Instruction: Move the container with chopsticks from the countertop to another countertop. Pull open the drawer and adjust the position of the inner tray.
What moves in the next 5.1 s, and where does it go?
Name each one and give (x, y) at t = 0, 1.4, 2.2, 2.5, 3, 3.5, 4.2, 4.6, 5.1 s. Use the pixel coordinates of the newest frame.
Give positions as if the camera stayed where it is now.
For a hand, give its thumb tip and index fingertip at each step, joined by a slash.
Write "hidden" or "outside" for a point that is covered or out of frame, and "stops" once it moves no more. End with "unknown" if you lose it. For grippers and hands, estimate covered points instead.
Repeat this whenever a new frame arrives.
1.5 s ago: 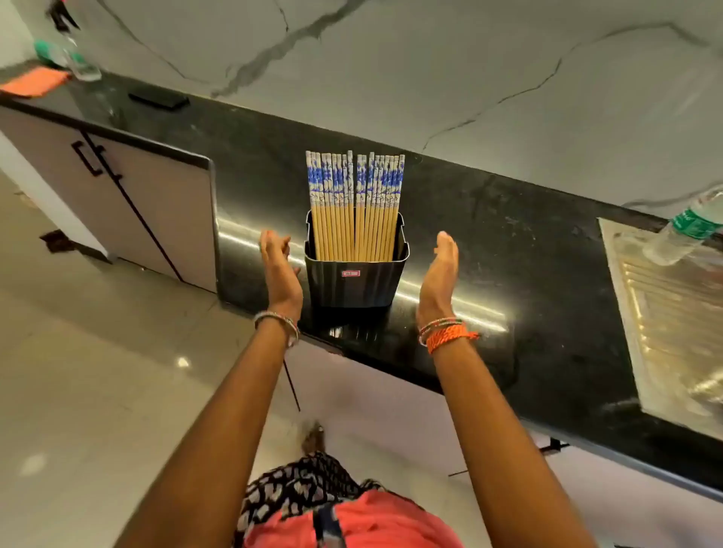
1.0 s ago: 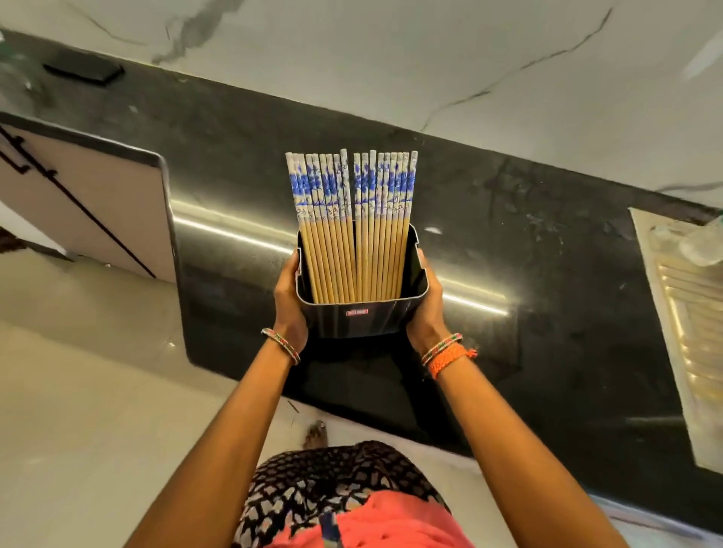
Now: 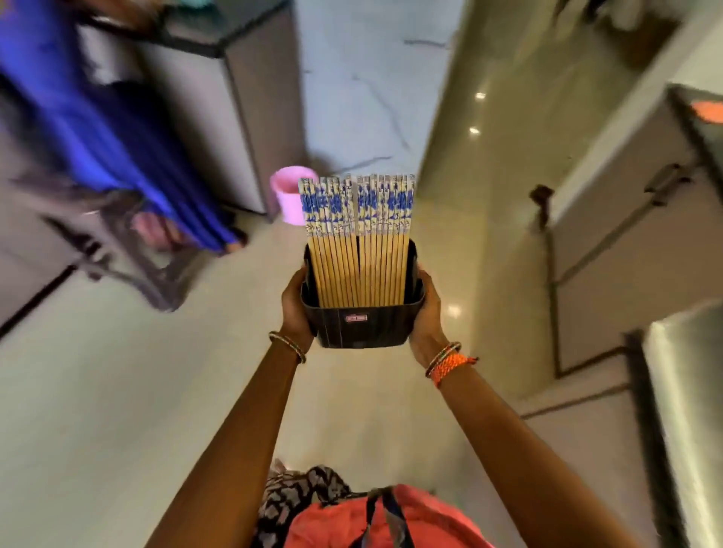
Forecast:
black ribbed plastic container: (361, 316) outside outside outside stops
bunch of blue-patterned wooden chopsticks: (358, 240) outside outside outside outside outside outside outside hidden
left hand: (305, 266)/(337, 272) outside outside outside outside outside outside outside outside
right hand: (416, 269)/(387, 274) outside outside outside outside outside outside outside outside

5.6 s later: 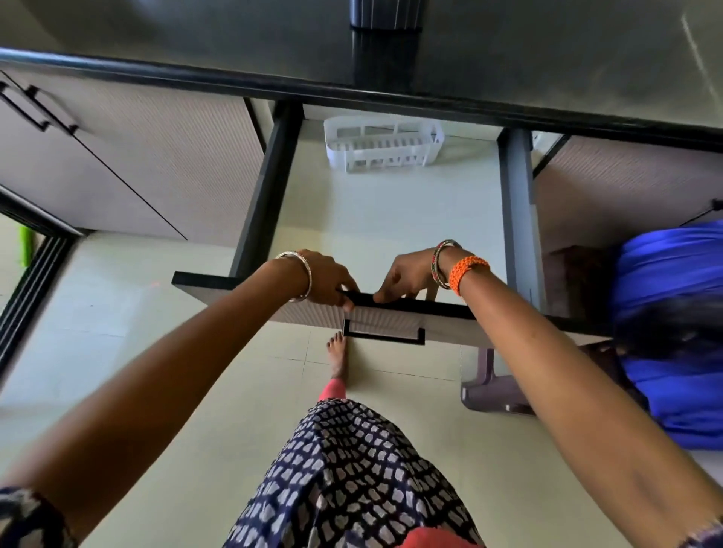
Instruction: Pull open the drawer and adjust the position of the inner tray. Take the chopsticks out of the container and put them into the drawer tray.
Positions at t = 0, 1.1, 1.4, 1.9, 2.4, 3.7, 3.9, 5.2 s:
top drawer with black handle: (390, 232) (387, 259) stops
white slotted plastic tray: (383, 142) (379, 161) (384, 190) (389, 270) (389, 269) hidden hidden (393, 272)
pair of blue-patterned wooden chopsticks: hidden hidden hidden hidden hidden outside outside (412, 249)
left hand: (355, 308)/(363, 297) (341, 200)/(346, 178) (333, 215)/(351, 207) (328, 290)/(351, 280) (326, 287)/(348, 284) outside outside (345, 225)/(349, 227)
right hand: (371, 301)/(379, 305) (400, 183)/(397, 173) (404, 213)/(394, 215) (411, 300)/(397, 298) (422, 298)/(403, 298) outside outside (409, 253)/(380, 243)

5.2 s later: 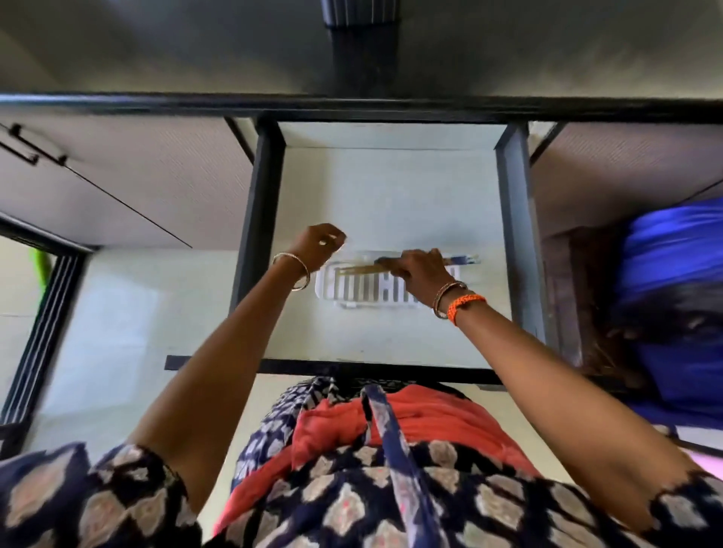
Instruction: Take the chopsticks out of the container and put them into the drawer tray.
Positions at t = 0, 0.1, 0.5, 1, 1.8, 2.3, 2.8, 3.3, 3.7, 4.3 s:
black ribbed plastic container: (360, 11) (360, 11) (360, 11) (360, 11) (360, 11) (377, 16) outside stops
pair of blue-patterned wooden chopsticks: (407, 266) (404, 276) (387, 293) (390, 274) (383, 269) stops
pair of blue-patterned wooden chopsticks: hidden hidden hidden hidden hidden outside outside outside (449, 1) (392, 245)
left hand: (338, 243)/(343, 243) (326, 258)/(322, 246) (319, 280)/(321, 266) (323, 265)/(322, 244) outside outside outside outside (373, 1)/(380, 47) (325, 226)/(320, 220)
right hand: (405, 265)/(376, 256) (399, 278)/(374, 271) (393, 290)/(367, 282) (403, 269)/(375, 269) outside outside outside outside outside (382, 244)/(372, 245)

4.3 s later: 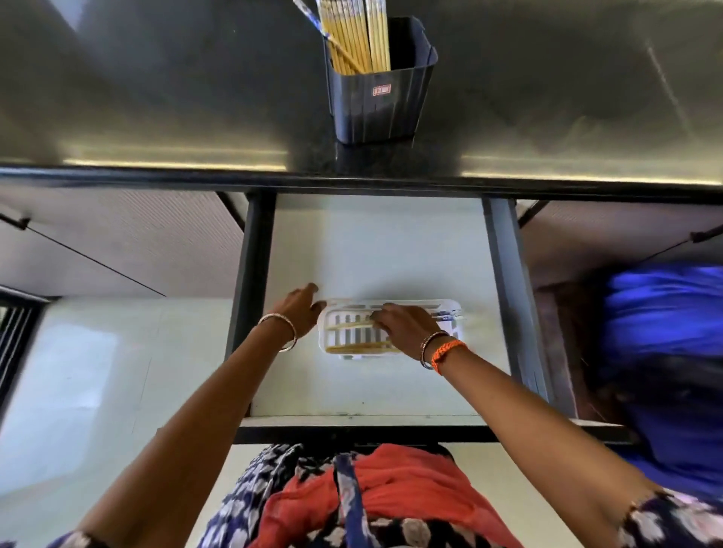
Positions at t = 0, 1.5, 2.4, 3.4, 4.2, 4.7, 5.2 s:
pair of blue-patterned wooden chopsticks: (393, 321) (379, 341) stops
pair of blue-patterned wooden chopsticks: hidden outside outside (394, 319) (391, 319) (390, 322) (380, 327)
left hand: (323, 303)/(315, 292) (291, 31)/(296, 24) (323, 16)/outside (313, 323)/(316, 319) stops
right hand: (383, 321)/(371, 320) outside outside (426, 315)/(427, 308) (406, 316)/(397, 313) (425, 359)/(414, 348) (396, 322)/(383, 321)

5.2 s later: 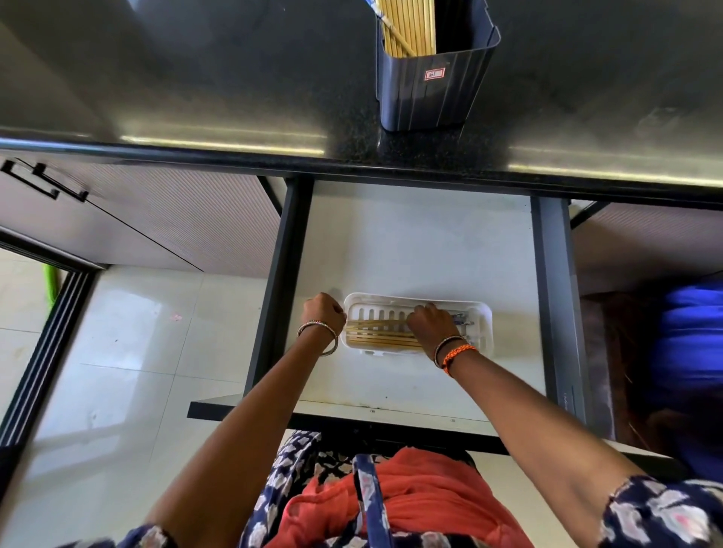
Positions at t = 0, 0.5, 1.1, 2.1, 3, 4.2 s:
pair of blue-patterned wooden chopsticks: hidden hidden hidden outside (425, 317) (406, 318)
left hand: (340, 314)/(341, 313) (339, 314)/(339, 313) (333, 273)/(341, 277) (348, 182)/(345, 121) (324, 322)/(318, 315) (343, 330)/(327, 323)
right hand: (426, 319)/(413, 317) (435, 328)/(415, 327) (421, 300)/(396, 296) outside (448, 308)/(446, 312) (415, 326)/(401, 305)

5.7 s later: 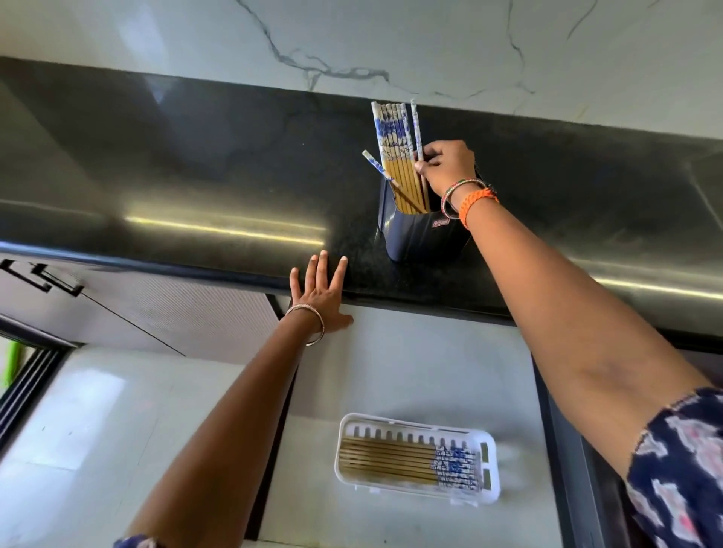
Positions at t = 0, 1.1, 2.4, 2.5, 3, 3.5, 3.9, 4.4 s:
pair of blue-patterned wooden chopsticks: (419, 156) (445, 426) (408, 441) (409, 441) (409, 434) (409, 434) (409, 434) hidden
pair of blue-patterned wooden chopsticks: hidden hidden hidden hidden hidden (401, 159) (409, 142) (462, 321)
left hand: (349, 319)/(341, 256) (329, 395)/(335, 374) (337, 433)/(336, 439) (337, 433)/(336, 440) (338, 316)/(343, 304) (339, 265)/(337, 241) (340, 267)/(337, 242) (334, 336)/(348, 332)
right hand: (417, 163)/(419, 155) (448, 418)/(441, 425) (447, 455)/(430, 452) (423, 440)/(413, 443) (444, 212)/(428, 209) (397, 150)/(400, 149) (405, 134)/(404, 134) (491, 324)/(499, 324)

